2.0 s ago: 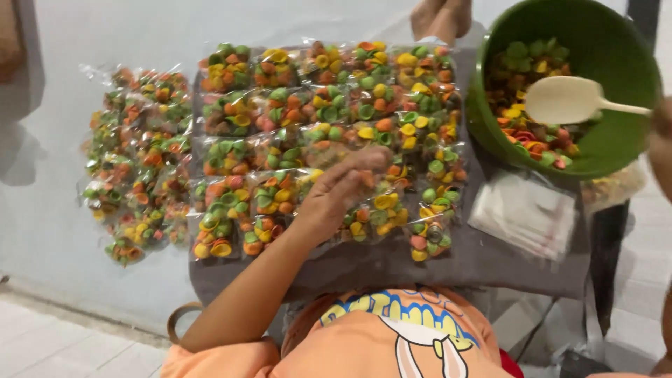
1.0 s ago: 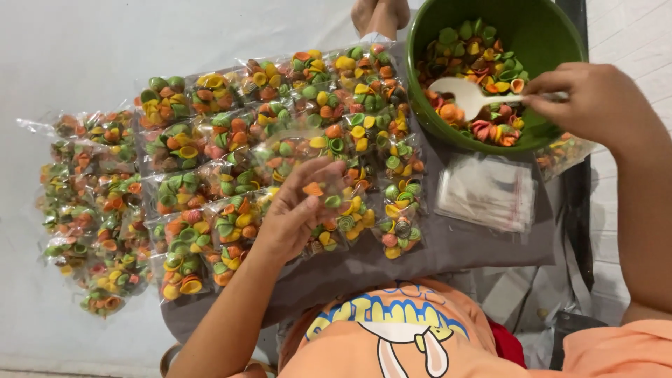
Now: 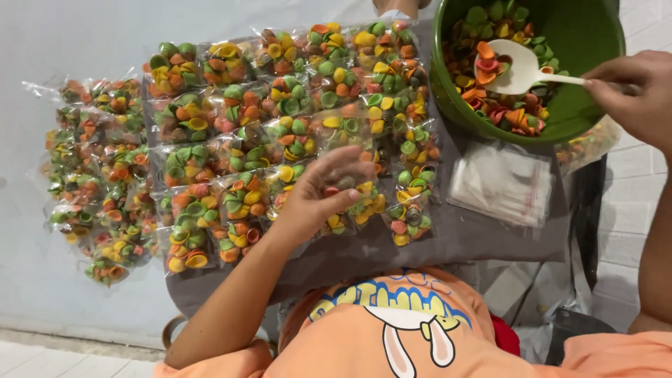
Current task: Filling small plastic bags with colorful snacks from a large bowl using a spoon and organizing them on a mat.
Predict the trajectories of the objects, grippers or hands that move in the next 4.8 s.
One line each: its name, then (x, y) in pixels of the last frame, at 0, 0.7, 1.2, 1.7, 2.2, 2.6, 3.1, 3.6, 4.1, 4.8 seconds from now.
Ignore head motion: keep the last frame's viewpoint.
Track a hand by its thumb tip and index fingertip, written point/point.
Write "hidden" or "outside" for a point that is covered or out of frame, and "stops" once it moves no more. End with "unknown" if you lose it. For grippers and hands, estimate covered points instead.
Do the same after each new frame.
white plastic spoon: (546, 77) (464, 114) (509, 88) (518, 100) (520, 94) stops
small clear plastic snack bag: (344, 163) (359, 193) (360, 171) (338, 168) (333, 169) (339, 170) (353, 177) (374, 186) (366, 188) (377, 182)
left hand: (357, 197)/(358, 150) (370, 230)/(385, 169) (365, 213)/(367, 153) (350, 192)/(359, 163) (329, 174)/(354, 161) (328, 170)/(352, 163) (341, 178)/(368, 151) (373, 210)/(380, 180) (367, 196)/(362, 193) (373, 200)/(377, 180)
right hand: (595, 81)/(593, 73) (525, 109)/(523, 102) (578, 100)/(579, 88) (554, 109)/(557, 104) (446, 195)/(445, 195) (435, 190)/(432, 194) (399, 209)/(400, 185) (400, 192)/(398, 189) (376, 209)/(379, 183) (397, 196)/(398, 186)

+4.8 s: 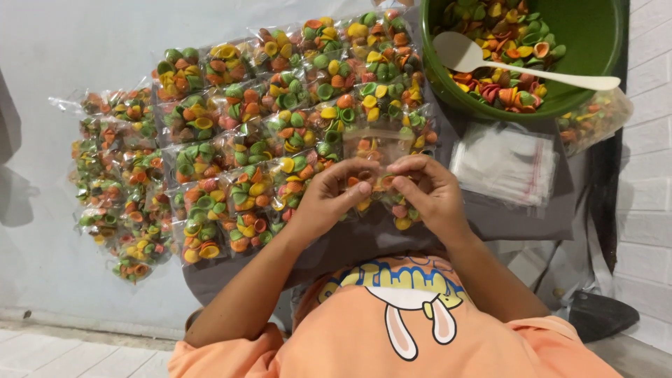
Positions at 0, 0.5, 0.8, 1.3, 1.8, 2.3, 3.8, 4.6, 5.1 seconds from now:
white plastic spoon: (510, 67) (500, 71) (516, 51) (532, 56) (508, 83) (459, 106) (527, 78) (532, 85) (545, 80)
small clear plastic snack bag: (376, 168) (364, 163) (370, 161) (371, 161) (376, 165) (374, 170) (370, 156) stops
left hand: (372, 185)/(376, 166) (348, 164)/(372, 160) (364, 183)/(375, 156) (369, 191)/(376, 157) (374, 193)/(380, 159) (375, 196)/(384, 160) (366, 182)/(372, 155) (368, 188)/(372, 155) (369, 192)/(370, 149)
right hand: (396, 180)/(397, 170) (531, 84)/(531, 77) (557, 63)/(558, 56) (582, 66)/(576, 52) (568, 80)/(558, 75) (522, 108)/(513, 93) (578, 83)/(581, 76) (584, 91)/(585, 83) (596, 87)/(596, 80)

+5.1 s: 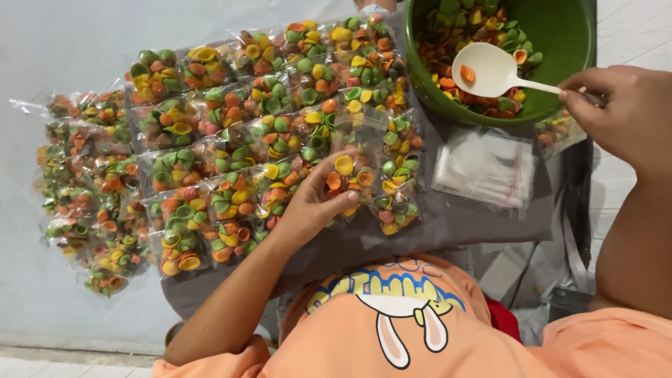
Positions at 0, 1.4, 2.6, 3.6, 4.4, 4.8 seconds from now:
white plastic spoon: (525, 83) (514, 77) (486, 78) stops
small clear plastic snack bag: (354, 160) (351, 165) (354, 180) (348, 189) (358, 192) (364, 200)
left hand: (355, 196)/(355, 152) (345, 181)/(355, 159) (361, 199)/(350, 169) (348, 186)/(343, 183) (354, 189)/(356, 177) (336, 185)/(359, 184)
right hand: (573, 91)/(573, 83) (557, 80)/(565, 78) (372, 184)/(371, 180) (363, 193)/(361, 174) (381, 187)/(375, 175) (398, 192)/(371, 194)

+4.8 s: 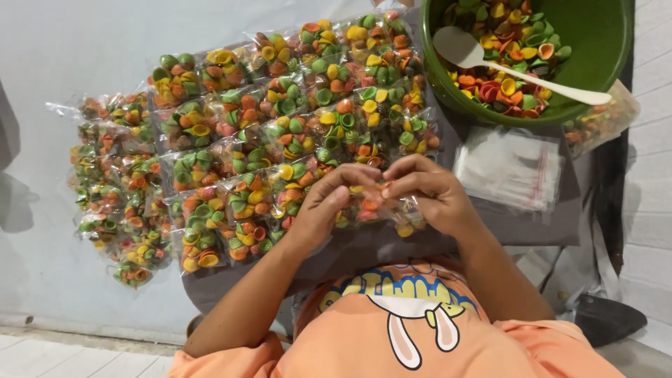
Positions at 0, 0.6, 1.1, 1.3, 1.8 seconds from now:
small clear plastic snack bag: (378, 200) (392, 203) (374, 180) (370, 176) (399, 161)
left hand: (349, 184)/(373, 183) (378, 212)/(387, 181) (370, 199)/(369, 162) (368, 202)/(362, 156) (363, 203)/(364, 171)
right hand: (413, 192)/(386, 194) (420, 191)/(398, 194) (391, 199)/(379, 193) (389, 194)/(386, 187) (406, 179)/(420, 167)

